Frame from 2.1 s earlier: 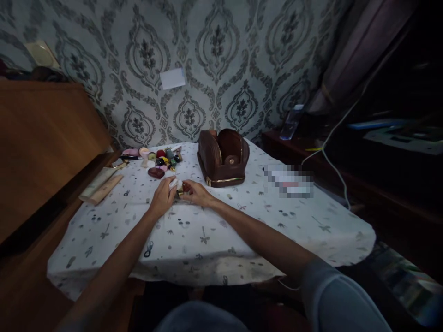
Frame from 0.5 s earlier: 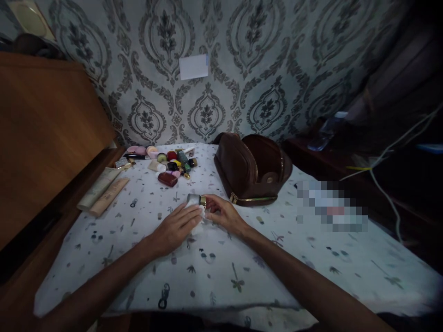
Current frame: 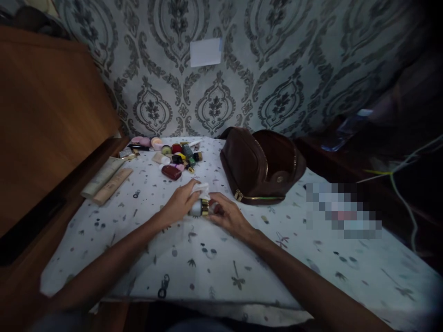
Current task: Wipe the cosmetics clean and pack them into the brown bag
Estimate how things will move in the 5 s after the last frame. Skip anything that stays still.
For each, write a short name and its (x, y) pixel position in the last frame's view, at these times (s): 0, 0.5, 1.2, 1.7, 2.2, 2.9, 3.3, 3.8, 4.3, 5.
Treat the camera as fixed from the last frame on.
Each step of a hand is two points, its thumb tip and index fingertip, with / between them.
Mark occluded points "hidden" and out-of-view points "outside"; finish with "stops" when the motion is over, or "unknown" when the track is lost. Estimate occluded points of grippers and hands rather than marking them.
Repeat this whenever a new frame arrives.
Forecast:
frosted jar with gold lid: (199, 207) (199, 211) (201, 208) (200, 207) (204, 202) (204, 204) (205, 202) (205, 201) (211, 199) (208, 194)
white wipe: (201, 190) (191, 192) (190, 197) (187, 199) (187, 202) (190, 205) (191, 201) (196, 195) (202, 197) (206, 213)
left hand: (200, 191)/(203, 189) (195, 195)/(195, 188) (192, 195)/(197, 196) (190, 198)/(192, 194) (193, 204)/(192, 202) (193, 202)/(192, 200) (193, 203)/(194, 196) (195, 204)/(201, 193) (202, 214)/(213, 207) (203, 218)/(212, 213)
right hand: (204, 215)/(203, 198) (202, 221)/(201, 207) (207, 219)/(204, 199) (204, 217)/(205, 200) (206, 208)/(208, 198) (208, 215)/(207, 193) (212, 207)/(210, 195) (211, 212)/(208, 190) (213, 205)/(211, 190) (213, 202)/(214, 188)

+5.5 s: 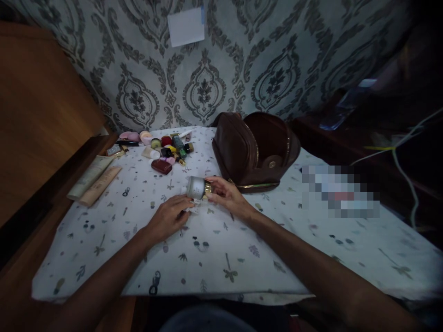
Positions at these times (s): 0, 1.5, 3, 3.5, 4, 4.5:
frosted jar with gold lid: (199, 188) (191, 199) hidden (196, 200) (194, 196) (193, 198)
white wipe: (192, 206) (178, 198) (196, 199) (185, 207) (182, 202) (177, 200)
left hand: (187, 210)/(196, 207) (176, 200)/(183, 192) (192, 218)/(204, 212) (181, 201)/(182, 190) (180, 203)/(184, 191) (175, 197)/(179, 191)
right hand: (206, 195)/(205, 181) (195, 206)/(194, 179) (192, 206)/(185, 196) (192, 209)/(187, 191) (190, 209)/(191, 188) (188, 211)/(189, 188)

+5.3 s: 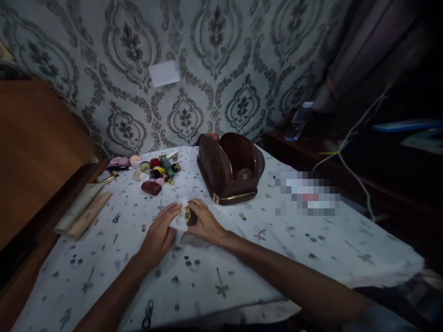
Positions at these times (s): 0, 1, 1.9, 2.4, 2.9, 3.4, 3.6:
frosted jar with gold lid: (190, 216) (187, 211) (240, 147) hidden hidden hidden hidden
left hand: (175, 225)/(183, 212) (172, 212)/(170, 208) (180, 218)/(181, 214) stops
right hand: (181, 225)/(183, 214) (181, 225)/(186, 201) (235, 155)/(241, 144) (219, 151)/(222, 147) (215, 160)/(216, 155) (243, 203)/(235, 185) (241, 207)/(234, 185)

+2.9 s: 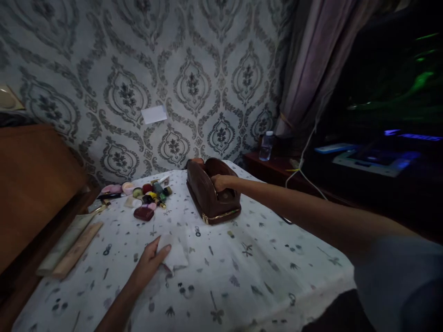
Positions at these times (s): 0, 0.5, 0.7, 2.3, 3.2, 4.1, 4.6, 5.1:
peach jar with dark blue lid: (127, 188) (127, 188) (127, 188) (127, 188) (127, 188) hidden hidden (137, 201)
white wipe: (173, 252) (173, 253) (173, 251) (121, 219) (127, 222) (130, 181) (128, 183) (134, 205)
left hand: (171, 242)/(175, 236) (172, 244)/(174, 238) (173, 243)/(174, 239) (118, 218)/(120, 214) (122, 221)/(126, 218) (132, 183)/(129, 180) (130, 182)/(124, 180) (143, 205)/(136, 194)
right hand: (200, 183)/(200, 178) (227, 221)/(218, 205) (226, 225)/(217, 205) (151, 244)/(145, 241) (152, 244)/(145, 240) (155, 245)/(146, 241) (154, 243)/(145, 240) (152, 233)/(156, 214)

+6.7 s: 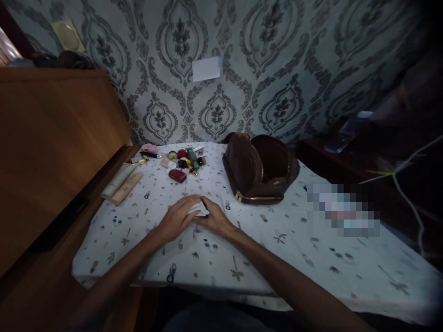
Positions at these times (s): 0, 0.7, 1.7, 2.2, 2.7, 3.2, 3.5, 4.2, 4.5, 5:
peach jar with dark blue lid: (192, 204) (198, 204) (201, 200) (199, 204) (197, 208) (202, 202) (202, 203) (200, 204) (202, 203) (204, 204)
white wipe: (199, 209) (188, 199) (204, 214) (196, 208) (186, 200) (188, 201) (203, 207) (190, 197) (192, 199) (195, 201)
left hand: (197, 210)/(203, 201) (187, 197)/(189, 203) (199, 214)/(204, 210) (191, 202)/(192, 195) (181, 199)/(188, 193) (178, 194)/(182, 192) (201, 213)/(206, 198) (190, 196)/(186, 208) (191, 199)/(185, 209) (190, 201)/(193, 192)
right hand: (190, 218)/(191, 201) (194, 213)/(197, 196) (204, 206)/(201, 191) (201, 210)/(191, 200) (194, 216)/(193, 197) (198, 210)/(199, 194) (199, 211)/(196, 203) (194, 213)/(197, 192) (196, 213)/(199, 192) (197, 210)/(200, 195)

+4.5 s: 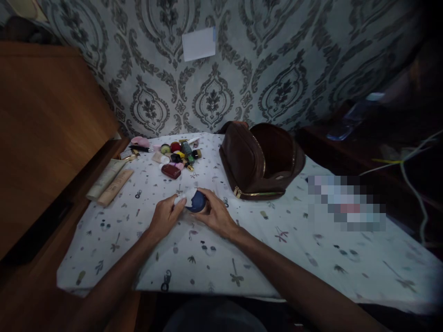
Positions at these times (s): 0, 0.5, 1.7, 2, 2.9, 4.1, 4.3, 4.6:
white wipe: (186, 199) (189, 201) (191, 203) (195, 204) (192, 202) (193, 201) (189, 201) (189, 202)
left hand: (185, 199)/(179, 211) (184, 202)/(187, 191) (188, 210)/(195, 195) (190, 209)/(199, 199) (188, 208)/(195, 200) (191, 207)/(198, 199) (185, 202)/(190, 193) (186, 203)/(190, 195)
right hand: (191, 213)/(194, 190) (191, 211)/(195, 193) (196, 212)/(195, 191) (196, 211)/(195, 192) (194, 213)/(200, 196) (196, 213)/(195, 190) (195, 210)/(196, 189) (198, 204)/(196, 188)

